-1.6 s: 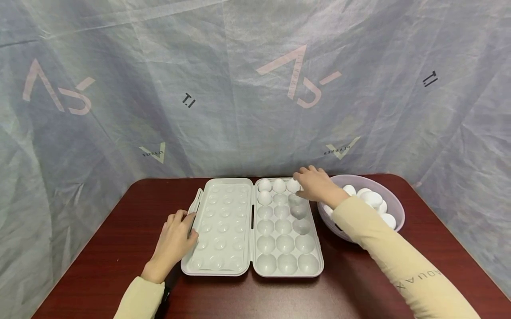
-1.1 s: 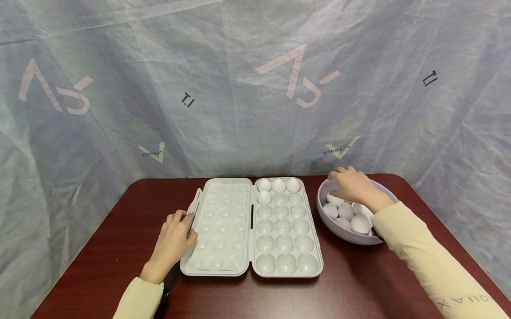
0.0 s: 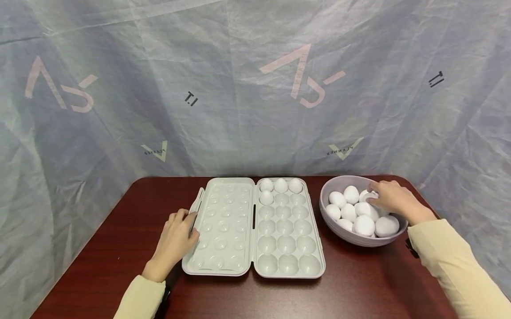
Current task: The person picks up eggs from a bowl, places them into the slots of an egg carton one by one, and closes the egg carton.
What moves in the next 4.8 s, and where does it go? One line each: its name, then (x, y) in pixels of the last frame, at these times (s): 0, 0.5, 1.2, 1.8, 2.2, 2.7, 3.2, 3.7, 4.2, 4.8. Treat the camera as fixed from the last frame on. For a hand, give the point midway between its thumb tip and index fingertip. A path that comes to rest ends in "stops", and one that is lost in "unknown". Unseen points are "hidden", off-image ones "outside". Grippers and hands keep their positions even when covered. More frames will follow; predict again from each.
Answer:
white egg: (373, 199) (373, 199) (372, 197) (368, 190) (357, 187) (337, 187) (312, 187) (294, 188) (285, 192) (282, 197)
right hand: (368, 197) (372, 197) (368, 196) (366, 189) (355, 186) (334, 185) (307, 187) (290, 189) (282, 192) (279, 197)

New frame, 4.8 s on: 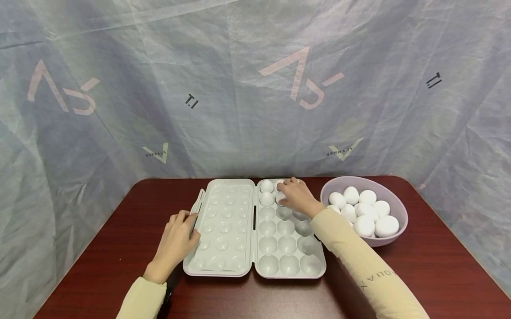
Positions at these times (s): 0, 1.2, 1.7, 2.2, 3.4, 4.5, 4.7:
right hand: (279, 197) (280, 197) (279, 197) (282, 194) (330, 192) (359, 207) (359, 207)

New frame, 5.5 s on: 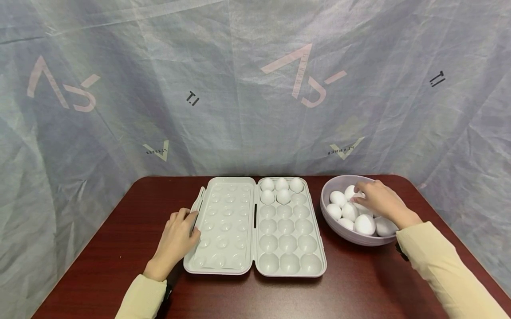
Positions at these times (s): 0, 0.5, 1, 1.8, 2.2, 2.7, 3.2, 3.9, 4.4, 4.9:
white egg: (361, 201) (358, 199) (358, 198) (339, 189) (323, 187) (303, 189) (298, 192) (298, 196) stops
right hand: (356, 198) (356, 198) (358, 197) (337, 188) (322, 187) (301, 189) (296, 192) (296, 197) stops

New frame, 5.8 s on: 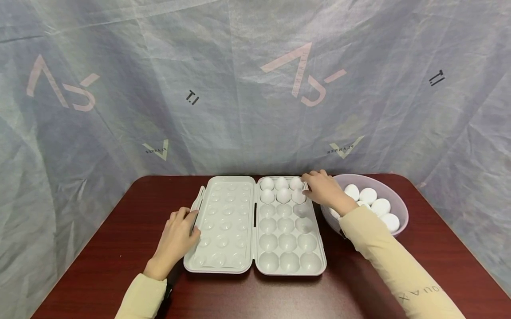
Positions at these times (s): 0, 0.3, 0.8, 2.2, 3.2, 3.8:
white egg: (349, 209) (349, 209) (349, 209) (348, 208) (345, 190) (321, 187)
right hand: (304, 187) (319, 184) (344, 193) (348, 208) (345, 190) (320, 185)

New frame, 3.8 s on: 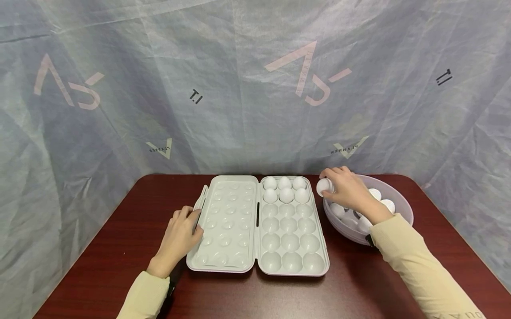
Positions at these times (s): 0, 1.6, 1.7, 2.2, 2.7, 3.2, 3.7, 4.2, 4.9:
white egg: (324, 187) (270, 205) stops
right hand: (324, 185) (268, 207) (267, 208) (269, 211) (268, 209) (269, 208) (280, 199) (308, 190) (349, 196)

